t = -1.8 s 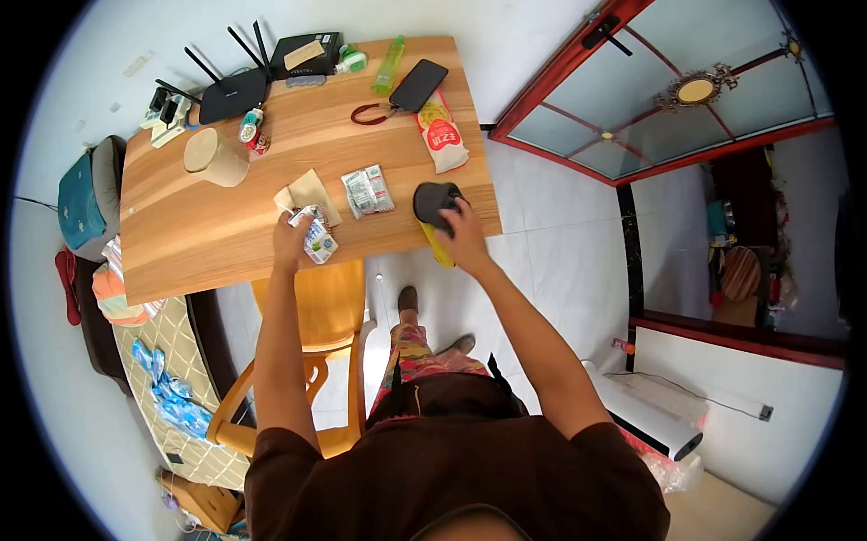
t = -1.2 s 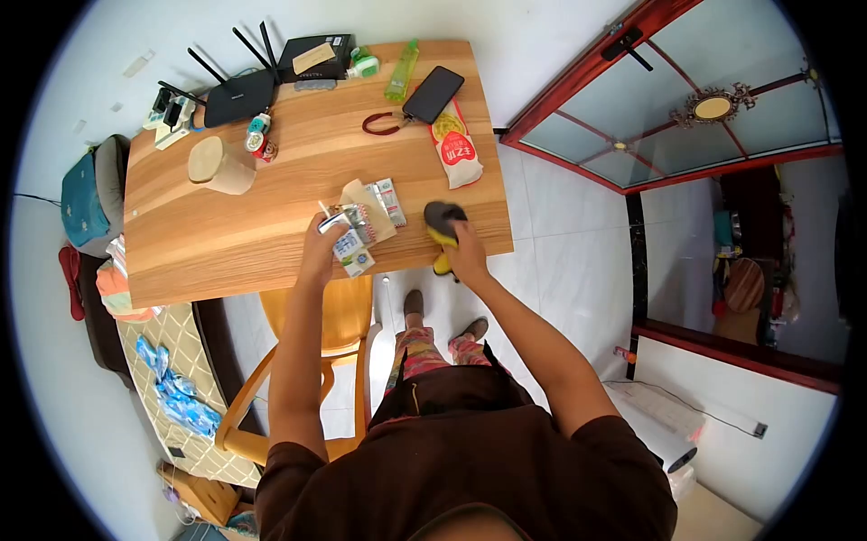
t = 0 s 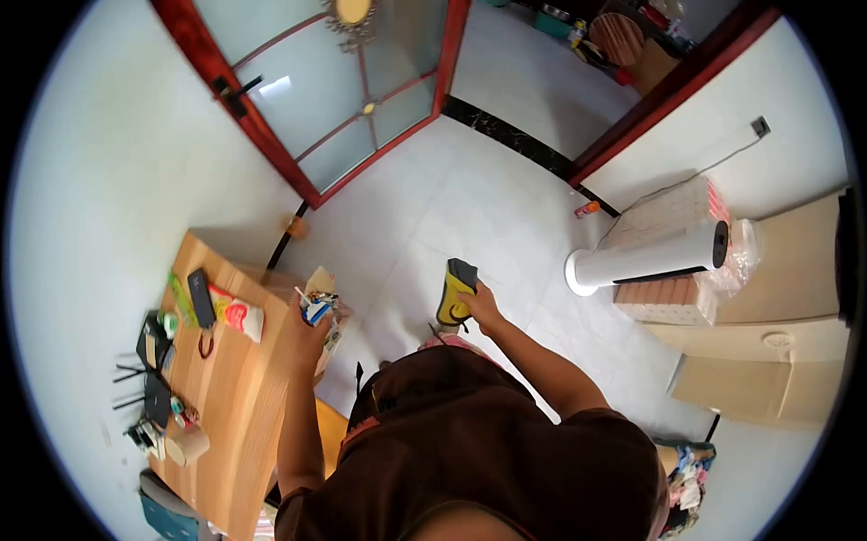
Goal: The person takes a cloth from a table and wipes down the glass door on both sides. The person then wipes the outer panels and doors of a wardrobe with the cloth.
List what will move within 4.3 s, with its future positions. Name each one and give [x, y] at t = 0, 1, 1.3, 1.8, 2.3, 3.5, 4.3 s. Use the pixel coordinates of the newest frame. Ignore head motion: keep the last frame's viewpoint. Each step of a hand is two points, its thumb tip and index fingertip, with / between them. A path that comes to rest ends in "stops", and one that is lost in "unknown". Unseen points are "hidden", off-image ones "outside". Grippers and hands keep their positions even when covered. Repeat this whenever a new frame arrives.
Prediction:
yellow and grey cloth: [457, 289] [539, 250] [543, 233] [522, 168] [463, 93] [215, 11] outside
bunch of wrappers and paper scraps: [320, 303] [597, 42] [556, 60] [556, 60] hidden hidden hidden
red-framed frosted glass door: [345, 41] [345, 41] [345, 41] [345, 41] [345, 41] outside outside
left hand: [327, 316]/[298, 289] [631, 71]/[637, 52] [556, 173]/[566, 169] [390, 151]/[387, 152] [267, 111]/[265, 114] [177, 42]/[193, 32] [176, 51]/[194, 42]
right hand: [458, 294]/[458, 279] [545, 256]/[551, 255] [551, 236]/[555, 234] [535, 155]/[530, 158] [479, 88]/[472, 80] [220, 34]/[216, 27] outside

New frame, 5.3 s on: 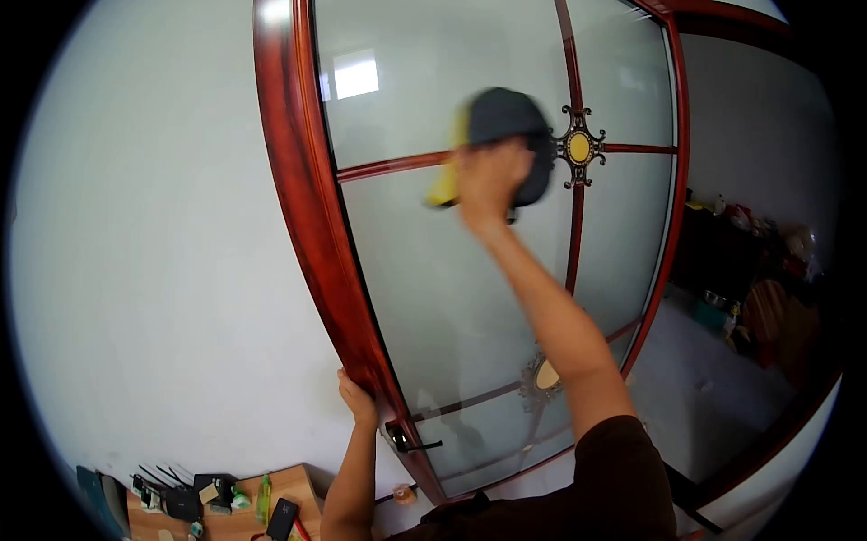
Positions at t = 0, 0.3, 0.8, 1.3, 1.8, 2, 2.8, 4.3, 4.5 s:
yellow and grey cloth: [499, 142] [364, 161] [641, 194] [412, 168] [482, 25] [612, 98] [466, 328] outside outside
red-framed frosted glass door: [508, 270] [511, 268] [516, 266] [523, 250] [500, 269] [498, 282] [531, 322] [614, 381] [672, 407]
left hand: [337, 371]/[357, 362] [337, 373]/[356, 367] [337, 374]/[358, 363] [337, 373]/[358, 365] [338, 393]/[359, 385] [337, 392]/[356, 384] [353, 402]/[372, 407] outside outside
right hand: [453, 151]/[480, 146] [350, 197]/[344, 174] [629, 179]/[637, 187] [378, 203]/[385, 177] outside [589, 101]/[593, 85] [431, 344]/[447, 318] outside/[597, 533] outside

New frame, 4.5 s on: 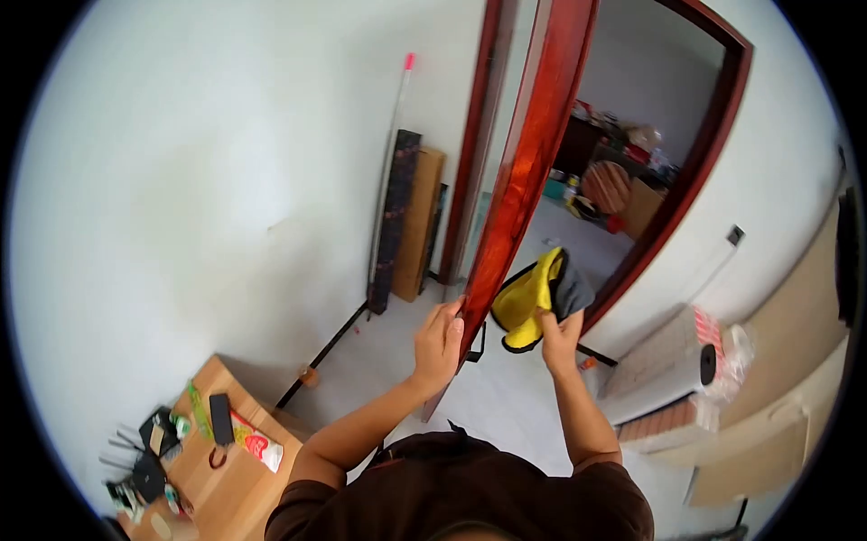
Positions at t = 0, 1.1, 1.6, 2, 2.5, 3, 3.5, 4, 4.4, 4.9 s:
yellow and grey cloth: [539, 298] [644, 184] [696, 178] [631, 66] [594, 103] [657, 124] [562, 61] [713, 111] [642, 25] [512, 92]
red-framed frosted glass door: [509, 203] [613, 204] [620, 181] [615, 156] [601, 154] [603, 151] [619, 138] [615, 132] [608, 140] [600, 144]
left hand: [457, 318]/[461, 302] [652, 209]/[640, 179] [706, 202]/[705, 178] [642, 78]/[634, 61] [611, 114]/[599, 105] [661, 145]/[669, 133] [572, 49]/[554, 49] [722, 132]/[726, 116] [654, 35]/[647, 19] [520, 83]/[503, 82]
right hand: [539, 314]/[553, 281] [707, 239]/[694, 231] [717, 235]/[708, 234] [719, 226]/[713, 219] [721, 224]/[714, 228] [716, 218]/[708, 217] [713, 217]/[707, 216] [711, 209]/[703, 208] [708, 215]/[703, 215] [709, 211]/[708, 213]

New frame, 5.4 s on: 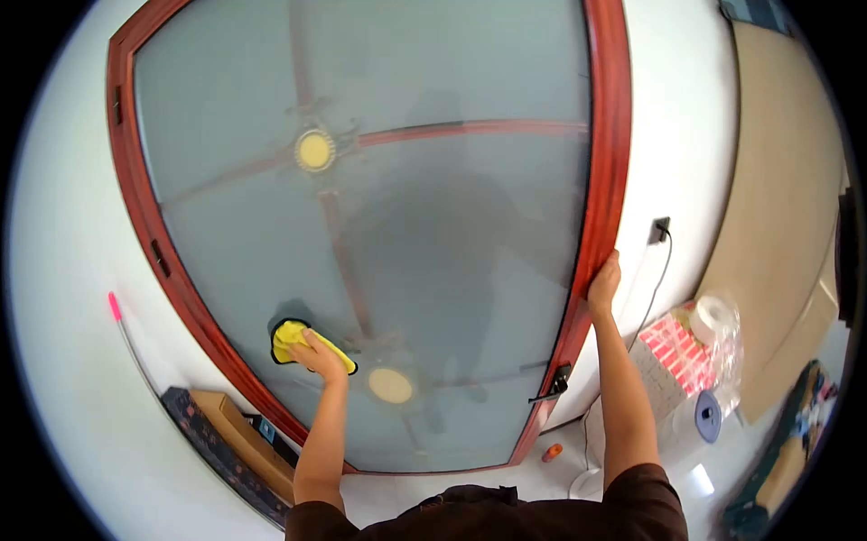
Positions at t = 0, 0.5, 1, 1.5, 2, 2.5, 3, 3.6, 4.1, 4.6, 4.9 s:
yellow and grey cloth: [303, 345] [227, 120] [571, 58] outside [274, 203] [475, 258] [521, 336] [368, 405] [299, 314] [359, 382] [341, 391]
red-framed frosted glass door: [386, 264] [417, 231] [431, 229] [437, 217] [425, 262] [422, 303] [408, 317] [394, 313] [387, 318] [383, 311] [386, 309]
left hand: [307, 331]/[291, 335] [235, 100]/[212, 107] [603, 79]/[605, 45] outside [290, 196]/[272, 196] [497, 275]/[495, 241] [538, 349]/[549, 332] [359, 399]/[354, 392] [311, 315]/[290, 298] [340, 373]/[335, 380] [309, 378]/[322, 380]
right hand: [612, 254]/[605, 249] [623, 261]/[609, 260] [626, 267]/[610, 268] [626, 270]/[613, 269] [623, 268]/[612, 267] [610, 253]/[600, 253] [613, 256]/[612, 249] stops

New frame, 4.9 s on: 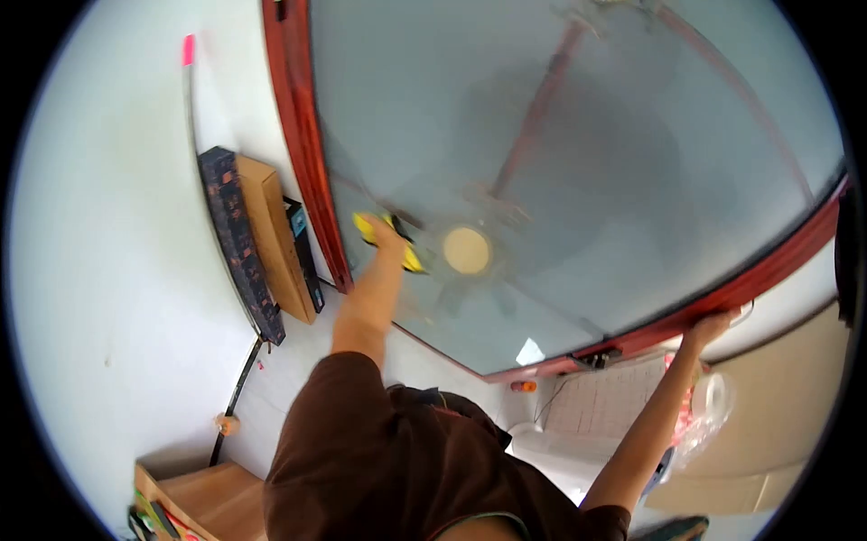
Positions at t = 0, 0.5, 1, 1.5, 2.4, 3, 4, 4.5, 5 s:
yellow and grey cloth: [389, 239] [500, 180] [610, 302] [609, 365] [580, 418] [578, 395] [559, 392] [590, 384] [541, 381]
red-framed frosted glass door: [508, 189] [536, 203] [566, 227] [593, 261] [589, 283] [570, 285] [585, 293] [575, 303] [556, 349]
left hand: [360, 213]/[371, 216] [526, 197]/[480, 147] [602, 326]/[633, 320] [595, 387]/[610, 380] [589, 428]/[595, 413] [590, 392]/[567, 387] [594, 392]/[581, 384] [595, 389]/[583, 381] [603, 381]/[589, 373]
right hand: [738, 311]/[731, 296] [737, 302]/[726, 292] [736, 310]/[732, 292] [739, 329]/[729, 309] [590, 424]/[579, 407] [582, 398]/[586, 395] [558, 395]/[564, 392] [579, 385]/[592, 384] [539, 380]/[550, 379]

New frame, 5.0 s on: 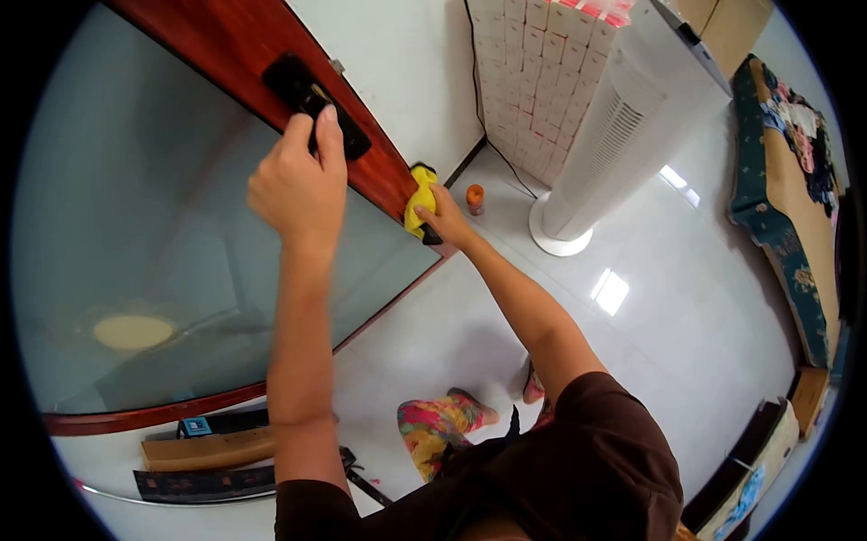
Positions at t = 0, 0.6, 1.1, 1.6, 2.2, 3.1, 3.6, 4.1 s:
yellow and grey cloth: [423, 203] [438, 223] [371, 242] [374, 234] [328, 293] [265, 387] [299, 349] [227, 383]
red-framed frosted glass door: [169, 264] [243, 320] [230, 326] [234, 328] [229, 347] [256, 372] [227, 335] [228, 319]
left hand: [332, 109]/[313, 144] [333, 122]/[303, 145] [317, 127]/[298, 135] [313, 129]/[294, 139] [347, 189]/[317, 195] [263, 390]/[240, 392] [308, 335]/[291, 347] [230, 371]/[216, 375]
right hand: [417, 208]/[427, 185] [431, 235]/[440, 215] [375, 260]/[361, 254] [345, 242]/[332, 230] [388, 308]/[371, 312] [412, 226]/[408, 177] [404, 152]/[402, 118] [392, 135]/[396, 97]

